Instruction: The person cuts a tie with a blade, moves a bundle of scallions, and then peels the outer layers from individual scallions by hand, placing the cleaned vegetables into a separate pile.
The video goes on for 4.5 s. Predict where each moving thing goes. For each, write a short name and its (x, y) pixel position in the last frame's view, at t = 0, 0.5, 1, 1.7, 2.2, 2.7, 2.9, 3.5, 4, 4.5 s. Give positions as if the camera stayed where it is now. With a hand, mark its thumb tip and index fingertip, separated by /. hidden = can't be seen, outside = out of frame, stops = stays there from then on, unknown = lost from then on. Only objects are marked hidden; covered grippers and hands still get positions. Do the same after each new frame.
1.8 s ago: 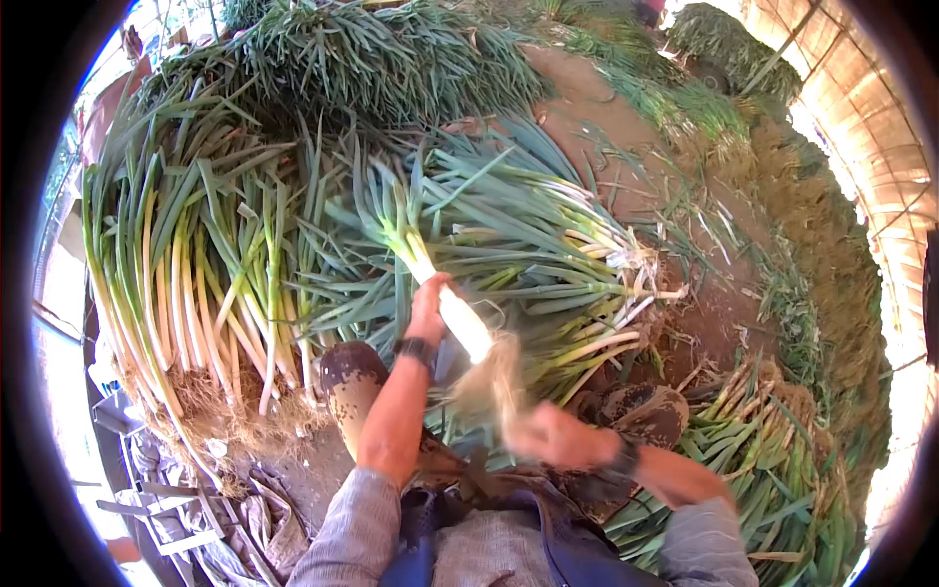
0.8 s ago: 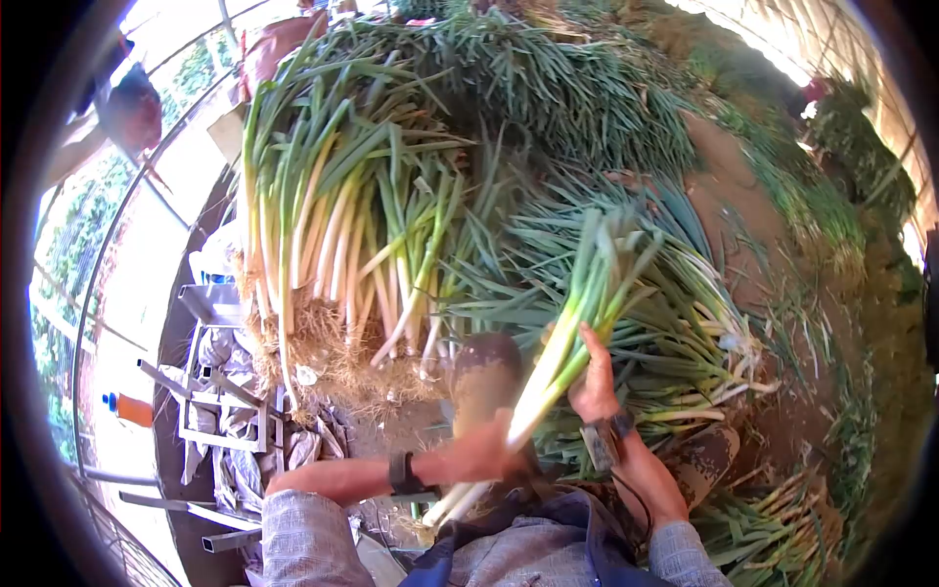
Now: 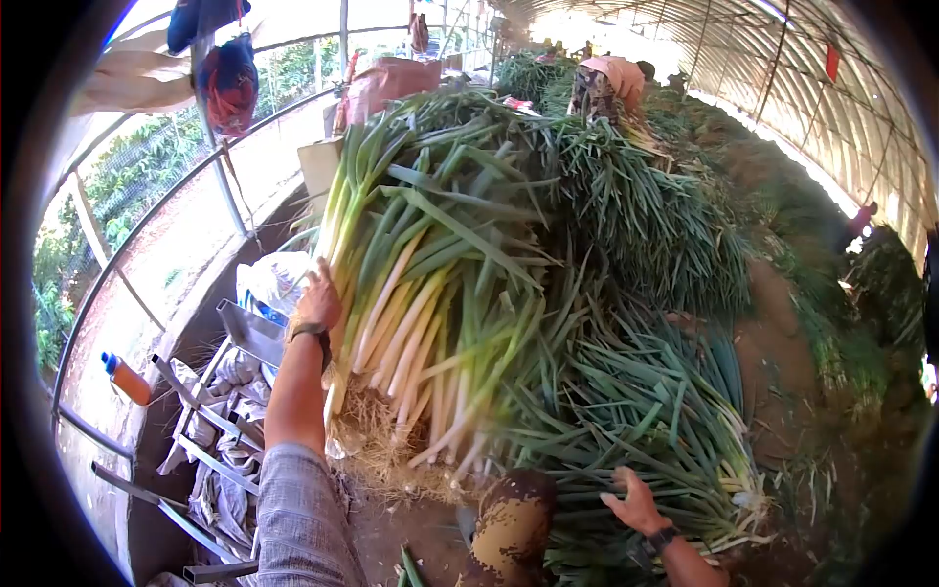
bunch of scallions: hidden hidden (679, 554) (666, 563) outside (739, 552) (817, 509) (738, 465) (671, 491) (704, 476)
left hand: (329, 283)/(319, 253) (590, 437)/(588, 459) (769, 572)/(758, 583) (662, 563)/(654, 562) (648, 565)/(645, 561) outside/(638, 586) outside (668, 534)/(665, 538) (666, 514)/(645, 513) (668, 515)/(661, 514)
right hand: (604, 492)/(619, 464) (711, 551)/(716, 543) (698, 559)/(698, 550) (681, 565)/(682, 562) outside/(657, 584) (741, 563)/(740, 554) (831, 515)/(835, 501) (735, 477)/(738, 479) (654, 516)/(653, 514) (692, 513)/(684, 515)

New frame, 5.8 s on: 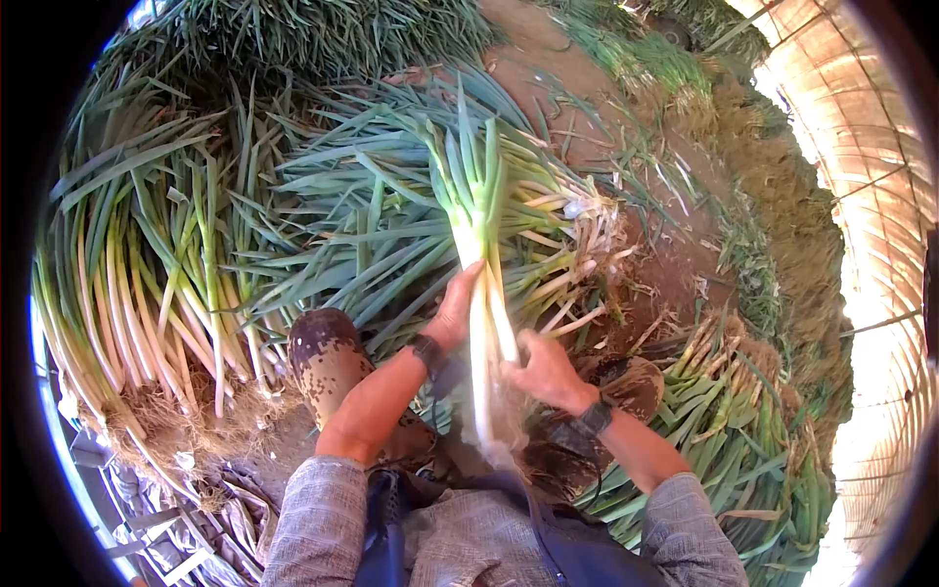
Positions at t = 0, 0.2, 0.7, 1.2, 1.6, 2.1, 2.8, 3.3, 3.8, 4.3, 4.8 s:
bunch of scallions: (481, 264) (489, 270) (484, 284) (388, 177) (365, 204) (370, 200) (362, 180) (376, 183) (400, 203) (399, 170) hidden
left hand: (477, 255)/(496, 270) (490, 269)/(505, 289) (491, 289)/(499, 306) (391, 148)/(403, 161) (374, 178)/(377, 192) (377, 170)/(379, 184) (362, 159)/(380, 161) (367, 161)/(389, 164) (401, 182)/(413, 188) (418, 173)/(409, 163) unknown
right hand: (504, 356)/(521, 351) (507, 374)/(516, 360) (507, 454)/(503, 431) (524, 263)/(473, 264) (629, 342)/(626, 329) (496, 400)/(497, 397) (450, 371)/(441, 361) (470, 317)/(465, 308) (489, 316)/(478, 296) (539, 366)/(540, 348) (466, 387)/(462, 372)

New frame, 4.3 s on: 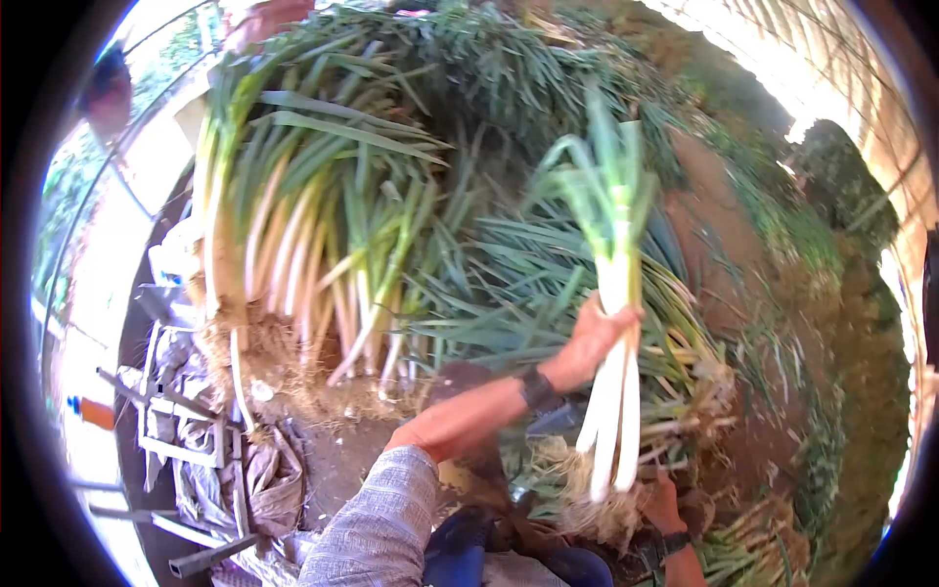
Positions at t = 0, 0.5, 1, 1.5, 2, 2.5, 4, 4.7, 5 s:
bunch of scallions: (619, 293) (249, 14) hidden hidden hidden hidden hidden hidden hidden
bunch of scallions: hidden hidden hidden hidden hidden (633, 434) (706, 446) (865, 312) (674, 328)
left hand: (635, 304)/(624, 290) (273, 39)/(248, 24) unknown
right hand: (631, 484)/(636, 471) (552, 479)/(553, 466) unknown

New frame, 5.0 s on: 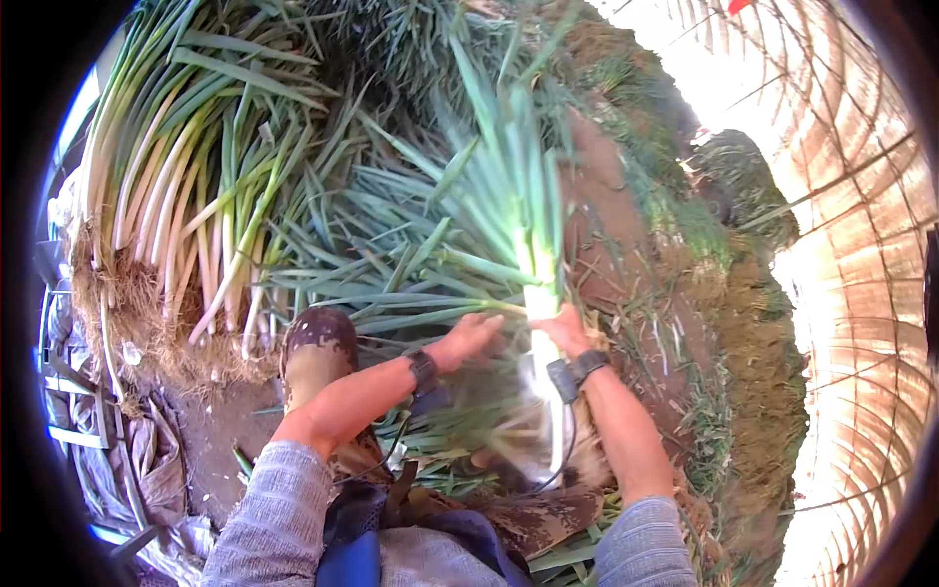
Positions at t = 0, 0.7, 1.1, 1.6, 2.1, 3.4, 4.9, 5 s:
bunch of scallions: (543, 286) (457, 274) (449, 273) (449, 259) (436, 252) (457, 260) (432, 284) (430, 291)
left hand: (505, 316)/(504, 326) (459, 258)/(480, 272) (462, 269)/(465, 278) (456, 243)/(460, 250) (441, 229)/(447, 238) (471, 250)/(475, 255) (448, 292)/(463, 305) (440, 301)/(459, 315)
right hand: (536, 316)/(542, 309) (489, 344)/(492, 328) (475, 382)/(475, 356) (655, 414)/(672, 386) (563, 481)/(562, 476) (501, 420)/(507, 413) (523, 377)/(530, 368) (478, 322)/(486, 326)

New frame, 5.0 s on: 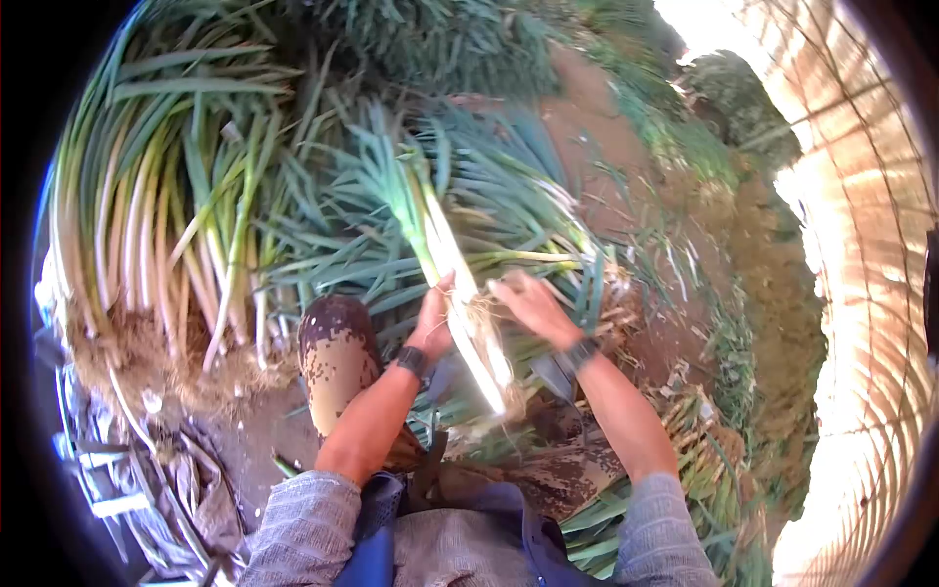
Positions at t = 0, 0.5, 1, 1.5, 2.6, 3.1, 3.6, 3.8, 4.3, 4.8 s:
bunch of scallions: (439, 257) (414, 270) (438, 261) (407, 285) (398, 294) (389, 360) (374, 358) (213, 199) hidden hidden
left hand: (452, 267)/(474, 277) (410, 303)/(428, 310) (408, 320)/(414, 323) (425, 352)/(423, 340) (425, 316)/(420, 314) (397, 380)/(395, 347) (377, 452)/(349, 395) (198, 341)/(172, 240) unknown
right hand: (497, 286)/(505, 286) (463, 337)/(463, 341) (483, 316)/(476, 308) (428, 328)/(426, 325) (407, 412)/(413, 378) (401, 367)/(373, 346) (382, 298)/(370, 268) (207, 154)/(231, 100) (322, 319)/(324, 286) (393, 355)/(398, 329)

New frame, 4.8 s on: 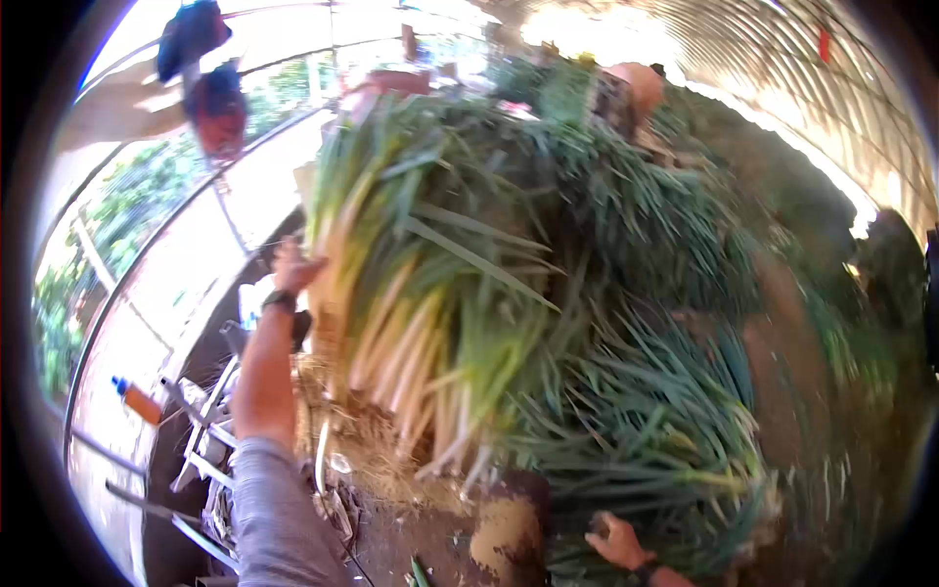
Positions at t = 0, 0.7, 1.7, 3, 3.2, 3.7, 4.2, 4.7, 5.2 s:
single thick scallion: hidden hidden (735, 433) (652, 454) (652, 441) (680, 472) stops
small bunch of scallions: hidden hidden hidden (704, 547) (704, 547) (704, 547) (692, 549) (681, 563) (678, 572)
left hand: (325, 252)/(292, 232) (674, 485)/(673, 489) (712, 541)/(713, 514) (669, 429)/(661, 443) (667, 424)/(657, 437) (689, 481)/(682, 484) stops
right hand: (586, 532)/(596, 514) (721, 557)/(723, 552) (762, 459)/(763, 445) (677, 574)/(676, 580) outside (700, 558)/(700, 546) (697, 560)/(698, 550) (686, 579)/(687, 566) outside/(681, 573)

